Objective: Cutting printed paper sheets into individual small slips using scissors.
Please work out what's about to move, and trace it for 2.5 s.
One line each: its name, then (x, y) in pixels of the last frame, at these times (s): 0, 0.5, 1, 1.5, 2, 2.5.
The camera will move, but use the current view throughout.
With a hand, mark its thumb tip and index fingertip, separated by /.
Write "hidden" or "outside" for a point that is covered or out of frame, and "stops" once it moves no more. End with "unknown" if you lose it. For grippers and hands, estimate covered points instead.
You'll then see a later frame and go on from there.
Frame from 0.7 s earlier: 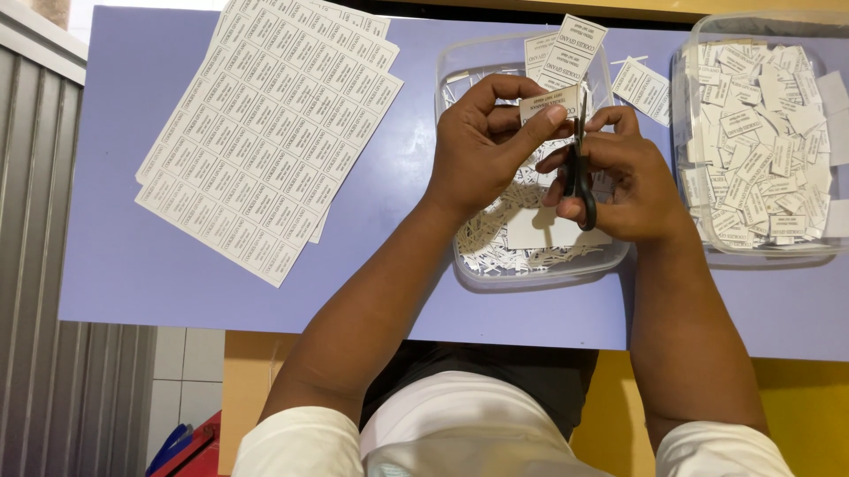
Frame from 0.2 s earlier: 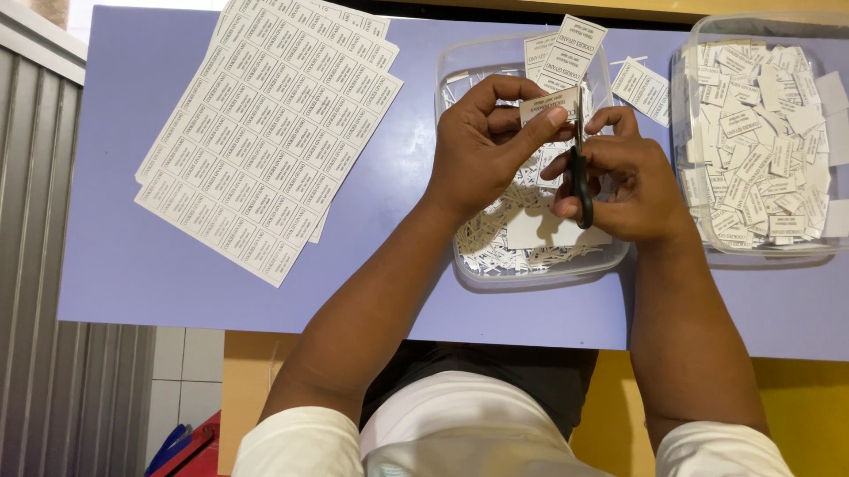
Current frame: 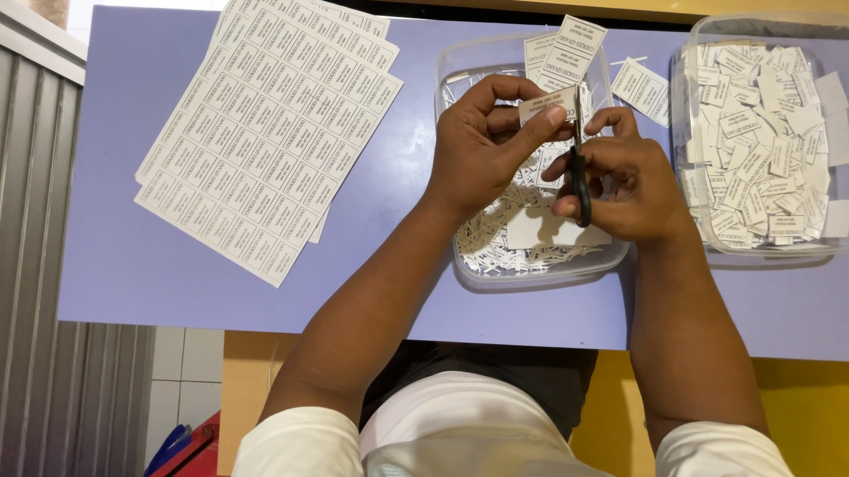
small printed paper slip: (548, 107) (548, 106) (549, 108) (561, 95) (553, 88) (573, 105)
left hand: (559, 118)/(544, 104) (557, 116)/(541, 105) (555, 114)/(551, 92) (550, 106)/(540, 96) (546, 101)/(533, 97) (561, 112)/(556, 107)

